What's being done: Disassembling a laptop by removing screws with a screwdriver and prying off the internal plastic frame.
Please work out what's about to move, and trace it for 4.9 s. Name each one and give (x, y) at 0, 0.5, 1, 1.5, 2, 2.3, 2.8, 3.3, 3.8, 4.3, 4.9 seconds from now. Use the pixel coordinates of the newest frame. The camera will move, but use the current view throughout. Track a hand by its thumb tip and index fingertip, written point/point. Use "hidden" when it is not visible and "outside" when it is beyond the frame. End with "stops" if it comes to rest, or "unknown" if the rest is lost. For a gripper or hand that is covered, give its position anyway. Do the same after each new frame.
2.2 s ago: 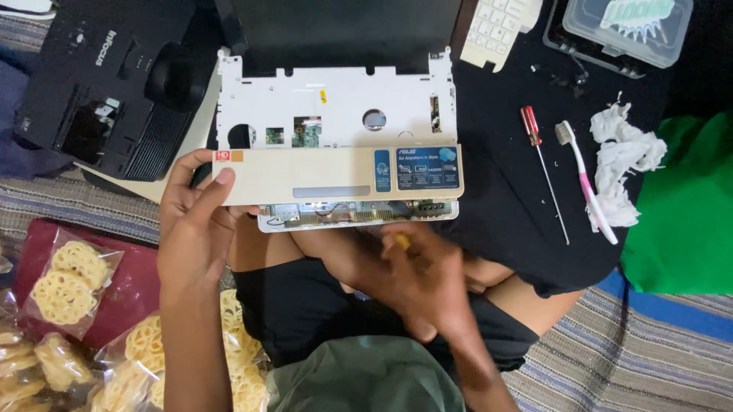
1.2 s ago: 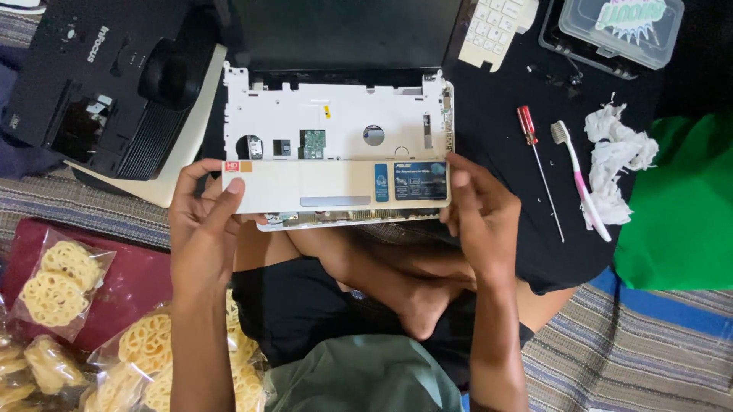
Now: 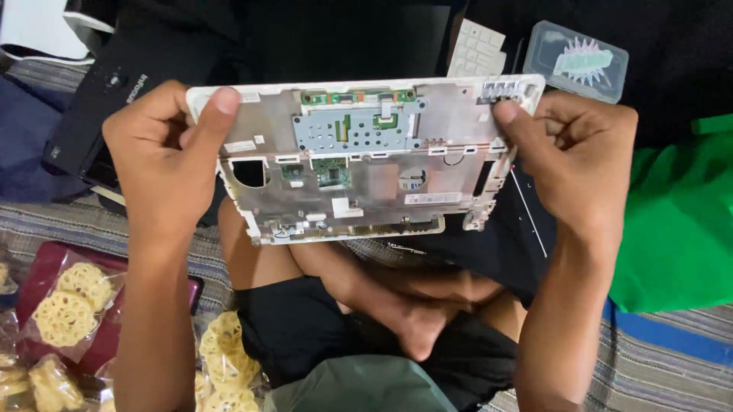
white plastic laptop palmrest frame: (364, 160) (346, 166) (291, 176) (263, 157) (334, 223) (334, 223) (338, 221) (240, 127) (286, 158) (357, 187) (351, 185)
left hand: (229, 93)/(187, 157) (238, 217)/(215, 183) (200, 238)/(181, 208) (183, 236)/(162, 206) (222, 249)/(215, 218) (225, 247)/(219, 216) (230, 243)/(223, 213) (154, 214)/(125, 175) (202, 221)/(182, 187) (279, 229)/(264, 211) (272, 219)/(263, 209)
right hand: (502, 103)/(539, 165) (459, 220)/(465, 208) (407, 209)/(411, 214) (381, 217)/(387, 223) (377, 212)/(380, 211) (370, 206)/(373, 201) (365, 200)/(368, 187) (379, 177)/(375, 171) (410, 216)/(426, 224) (442, 196)/(454, 176) (428, 193)/(443, 172)

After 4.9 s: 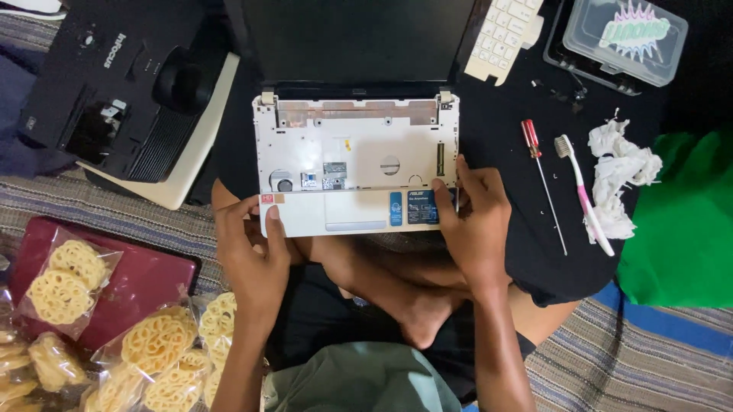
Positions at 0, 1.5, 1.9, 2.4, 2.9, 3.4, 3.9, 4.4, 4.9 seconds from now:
white plastic laptop palmrest frame: (357, 172) (357, 168) (361, 159) (359, 169) (354, 170) (349, 165) (344, 153) (337, 156) (339, 157)
left hand: (268, 209)/(257, 197) (260, 213)/(260, 186) (266, 217)/(256, 185) (269, 220)/(257, 191) (256, 209)/(248, 177) (255, 197)/(251, 164) (239, 183)/(237, 150) (229, 184)/(229, 147) (225, 188)/(226, 148)
right hand: (443, 181)/(461, 158) (447, 155)/(460, 140) (451, 124)/(460, 113) (444, 158)/(454, 140) (429, 229)/(475, 157) (424, 202)/(470, 153) (410, 230)/(460, 149) (425, 211)/(476, 151) (430, 202)/(463, 141)

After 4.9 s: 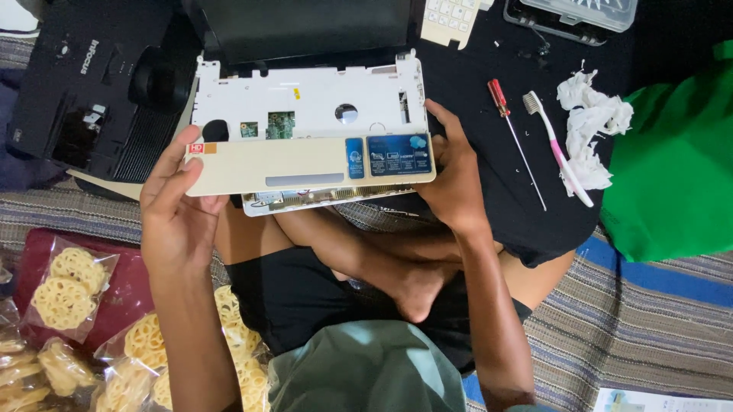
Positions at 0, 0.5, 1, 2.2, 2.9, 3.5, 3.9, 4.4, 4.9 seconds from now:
white plastic laptop palmrest frame: (309, 129) (306, 134) (293, 130) (277, 122) (277, 121) (286, 127) (283, 124) (296, 137) (328, 146)
left hand: (198, 165)/(197, 129) (195, 175)/(193, 144) (194, 184)/(187, 158) (180, 182)/(165, 152) (176, 180)/(164, 151) (186, 181)/(175, 153) (181, 180)/(168, 149) (201, 187)/(189, 158) (252, 179)/(235, 160)
right hand: (404, 167)/(427, 100) (399, 180)/(423, 109) (392, 183)/(425, 121) (386, 192)/(413, 129) (371, 188)/(394, 162) (375, 184)/(404, 140) (374, 184)/(398, 137) (405, 183)/(424, 129) (409, 161)/(419, 134)

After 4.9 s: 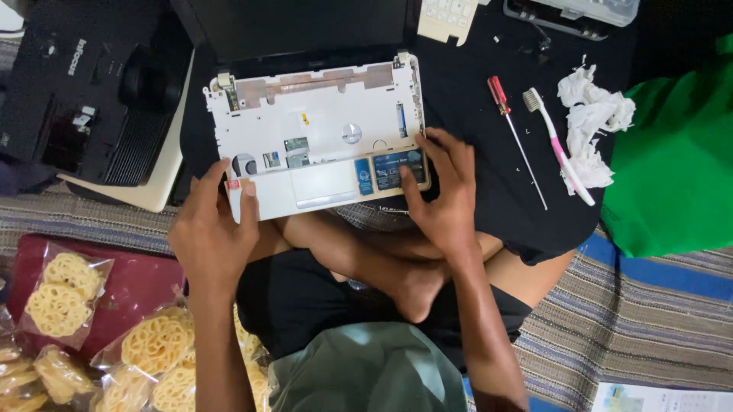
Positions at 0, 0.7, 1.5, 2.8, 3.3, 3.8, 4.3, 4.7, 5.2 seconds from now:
white plastic laptop palmrest frame: (323, 149) (325, 142) (321, 135) (323, 127) (324, 130) (329, 139) (341, 141) (342, 145) (341, 134)
left hand: (245, 184)/(228, 164) (255, 159)/(239, 137) (272, 140)/(243, 93) (309, 148)/(302, 101) (280, 149)/(268, 113) (235, 131)/(229, 124) (249, 121)/(236, 132) (260, 123)/(239, 140) (357, 133)/(362, 90)
right hand: (406, 162)/(416, 135) (427, 157)/(429, 134) (385, 136)/(398, 85) (353, 149)/(361, 82) (353, 153)/(362, 90) (412, 105)/(424, 96) (441, 89)/(437, 103) (428, 86)/(441, 114) (436, 85)/(433, 109)

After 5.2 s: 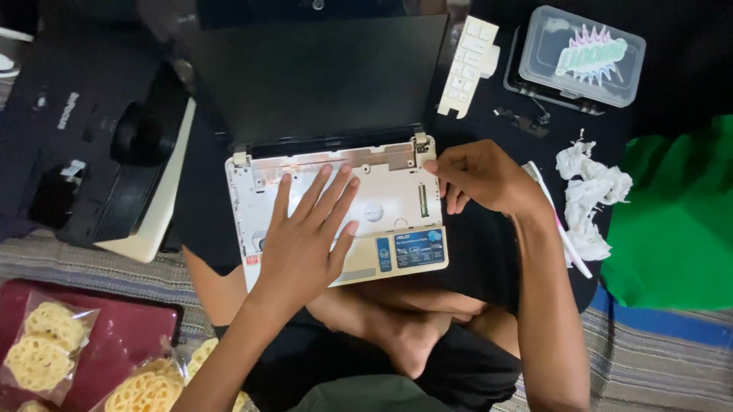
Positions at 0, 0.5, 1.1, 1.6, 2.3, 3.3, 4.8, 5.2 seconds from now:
left hand: (354, 221)/(360, 179) (412, 220)/(419, 174) (411, 226)/(411, 180) (408, 228)/(410, 185) (414, 225)/(413, 181) (416, 234)/(424, 186) (434, 226)/(431, 171) (435, 226)/(430, 171)
right hand: (435, 164)/(431, 185) (431, 167)/(426, 186) (429, 156)/(429, 186) (419, 164)/(430, 190) (428, 170)/(420, 181) (432, 171)/(426, 187) (554, 125)/(549, 124) (551, 124)/(546, 135)

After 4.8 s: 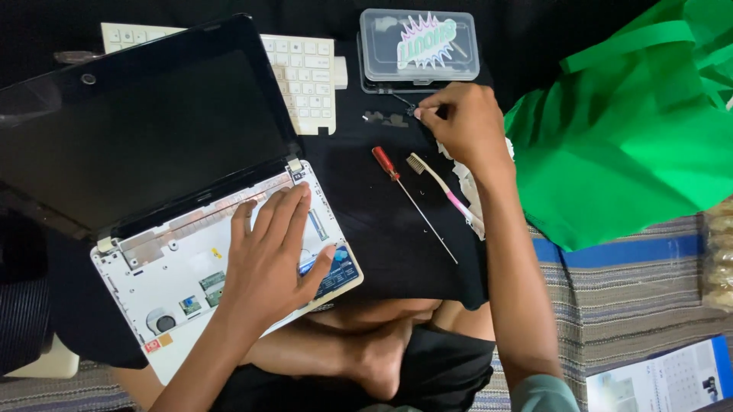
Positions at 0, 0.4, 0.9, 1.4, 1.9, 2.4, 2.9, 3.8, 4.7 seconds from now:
tiny screw: hidden hidden hidden (408, 116) (315, 144) (310, 159) (316, 160) (308, 161) hidden
left hand: (330, 246)/(309, 194) (330, 245)/(309, 194) (329, 244)/(309, 196) (325, 228)/(310, 202) (317, 210)/(312, 201) (320, 225)/(312, 209) (315, 234)/(312, 212) (318, 233)/(309, 210) (362, 297)/(314, 211)
right hand: (424, 112)/(420, 112) (421, 112)/(421, 123) (425, 113)/(423, 117) (418, 122)/(412, 118) (327, 140)/(314, 150) (319, 154)/(307, 161) (327, 160)/(312, 163) (312, 185)/(313, 165) (319, 183)/(313, 176)

